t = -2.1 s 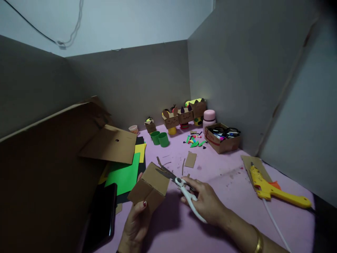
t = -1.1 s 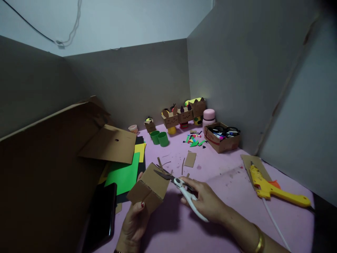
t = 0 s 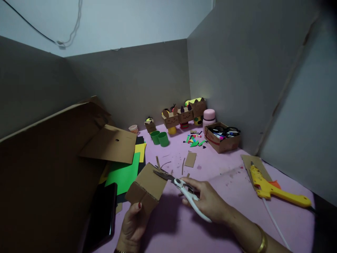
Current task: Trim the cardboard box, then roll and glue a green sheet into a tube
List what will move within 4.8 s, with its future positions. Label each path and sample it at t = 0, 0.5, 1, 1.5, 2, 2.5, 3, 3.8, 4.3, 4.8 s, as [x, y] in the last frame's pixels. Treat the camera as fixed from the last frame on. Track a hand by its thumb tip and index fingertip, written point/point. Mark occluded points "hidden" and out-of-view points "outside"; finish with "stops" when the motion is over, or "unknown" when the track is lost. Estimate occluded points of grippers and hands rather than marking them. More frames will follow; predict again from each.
left hand: [141, 203]/[139, 179] [140, 204]/[138, 179] [148, 204]/[143, 178] [145, 204]/[145, 179] [144, 203]/[142, 177] [146, 202]/[140, 175] [138, 202]/[140, 185] stops

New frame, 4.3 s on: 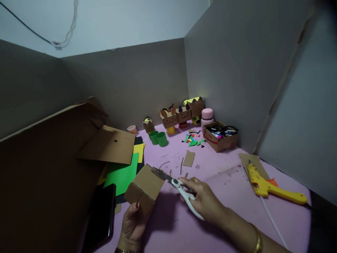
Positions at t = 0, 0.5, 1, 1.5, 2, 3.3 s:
small brown cardboard box: [144, 189] [145, 189] [143, 189] [145, 188] [151, 186] [150, 188]
white-handled scissors: [179, 186] [178, 186] [180, 184] [178, 185] [181, 182] [182, 178]
left hand: [135, 204]/[137, 186] [134, 204]/[137, 186] [133, 204]/[136, 184] [137, 203]/[137, 183] [150, 196]/[137, 176] [143, 195]/[144, 182]
right hand: [184, 198]/[175, 182] [184, 198]/[177, 188] [182, 200]/[175, 179] [180, 201]/[173, 184] [181, 195]/[177, 178] [179, 190]/[179, 174]

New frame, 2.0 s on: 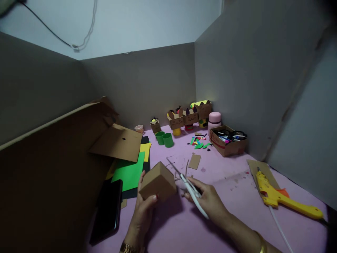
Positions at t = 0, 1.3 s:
left hand: [156, 194]/[144, 174] [149, 192]/[150, 180]

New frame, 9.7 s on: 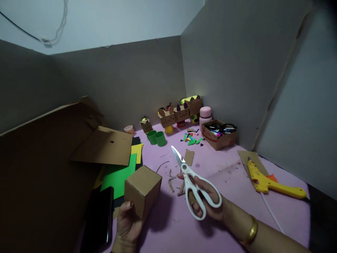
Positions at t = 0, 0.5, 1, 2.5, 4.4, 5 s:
white-handled scissors: [190, 176] [181, 184] [179, 187] stops
left hand: [133, 204]/[133, 185] [131, 199]/[130, 183] [137, 203]/[137, 184] [140, 208]/[135, 190] [141, 207]/[138, 194] [140, 207]/[135, 189]
right hand: [193, 176]/[176, 178] [179, 201]/[174, 179] [181, 204]/[174, 182] [186, 199]/[176, 181] [189, 196]/[178, 182] [189, 196]/[176, 182]

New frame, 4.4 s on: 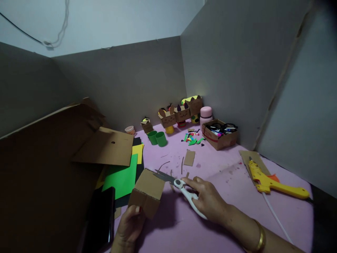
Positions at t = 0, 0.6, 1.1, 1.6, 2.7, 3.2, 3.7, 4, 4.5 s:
small brown cardboard box: [146, 193] [145, 193] [148, 195] [148, 194] [150, 195] [144, 186] [148, 188] [146, 187] [144, 184]
left hand: [142, 207]/[139, 194] [141, 207]/[136, 189] [144, 209]/[141, 189] [142, 208]/[139, 189] [146, 210]/[143, 192] [141, 201]/[138, 181] [145, 201]/[145, 185] [143, 199]/[143, 181] [142, 196]/[136, 180]
right hand: [190, 196]/[179, 182] [190, 196]/[177, 182] [191, 196]/[177, 185] [192, 195]/[177, 183] [187, 193]/[176, 182] [185, 198]/[176, 178] [185, 200]/[176, 181] [184, 200]/[176, 180] [182, 197]/[177, 179]

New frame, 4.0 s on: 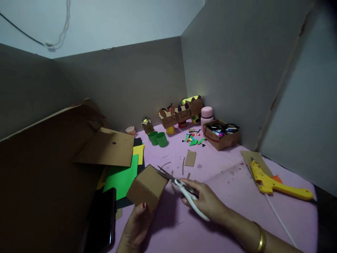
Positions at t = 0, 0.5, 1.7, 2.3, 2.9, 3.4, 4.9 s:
small brown cardboard box: [147, 188] [145, 185] [149, 184] [154, 191] [155, 193] [155, 195] [157, 194]
left hand: [144, 200]/[144, 182] [143, 197]/[137, 181] [143, 201]/[141, 179] [152, 211]/[153, 186] [153, 215]/[154, 187] [151, 217]/[155, 197] [152, 218]/[155, 194]
right hand: [186, 202]/[177, 181] [183, 198]/[178, 179] [184, 196]/[181, 174] [187, 198]/[181, 176] [188, 199]/[180, 177] [187, 200]/[179, 180] [184, 197]/[178, 183]

